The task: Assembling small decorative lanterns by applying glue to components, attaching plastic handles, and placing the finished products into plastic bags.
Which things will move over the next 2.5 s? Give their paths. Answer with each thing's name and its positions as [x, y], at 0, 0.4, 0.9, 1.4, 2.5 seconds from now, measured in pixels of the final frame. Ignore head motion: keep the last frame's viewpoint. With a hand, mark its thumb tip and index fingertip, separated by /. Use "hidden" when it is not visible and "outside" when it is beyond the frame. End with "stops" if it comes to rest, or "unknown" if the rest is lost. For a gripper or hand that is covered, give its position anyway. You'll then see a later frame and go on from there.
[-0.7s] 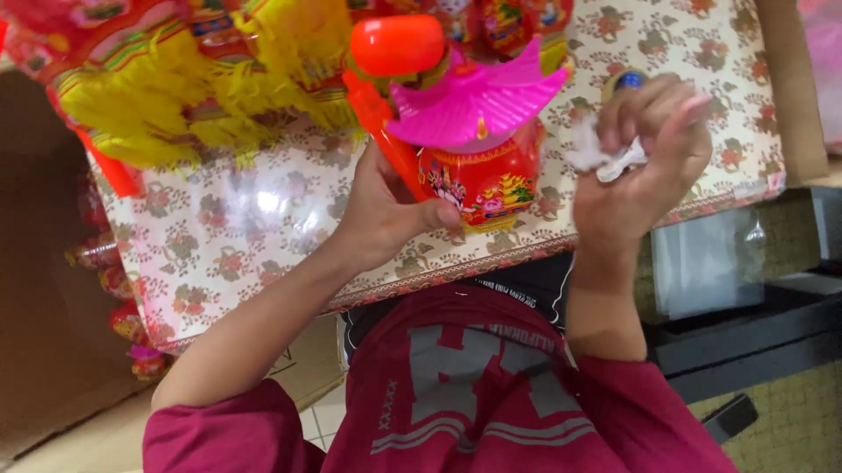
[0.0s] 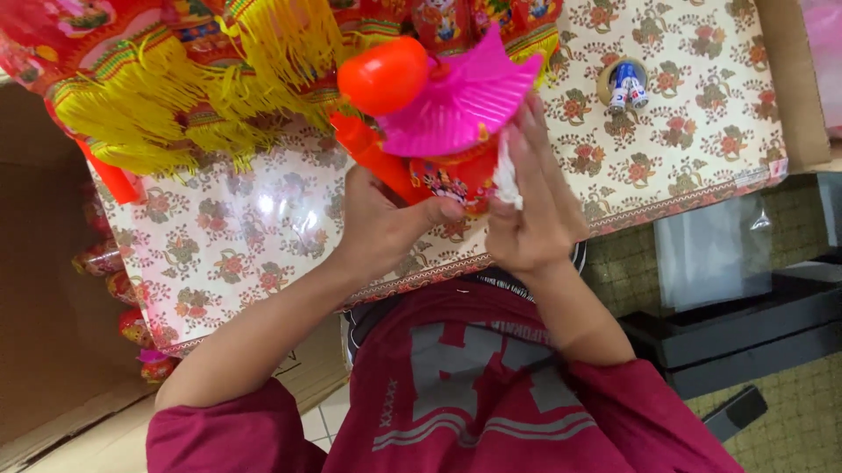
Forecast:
red toy lantern with pink roof and orange handle: [450, 131] [474, 141] [454, 128] [462, 138] [476, 131]
crumpled white tissue: [507, 175] [557, 197] [475, 167] hidden [534, 156]
left hand: [460, 206]/[437, 166] [441, 214]/[457, 150] [455, 191]/[443, 157] [473, 204]/[457, 187] [456, 194]/[444, 95]
right hand: [505, 206]/[517, 142] [545, 244]/[553, 190] [441, 262]/[478, 156] [469, 245]/[533, 119] [516, 186]/[570, 99]

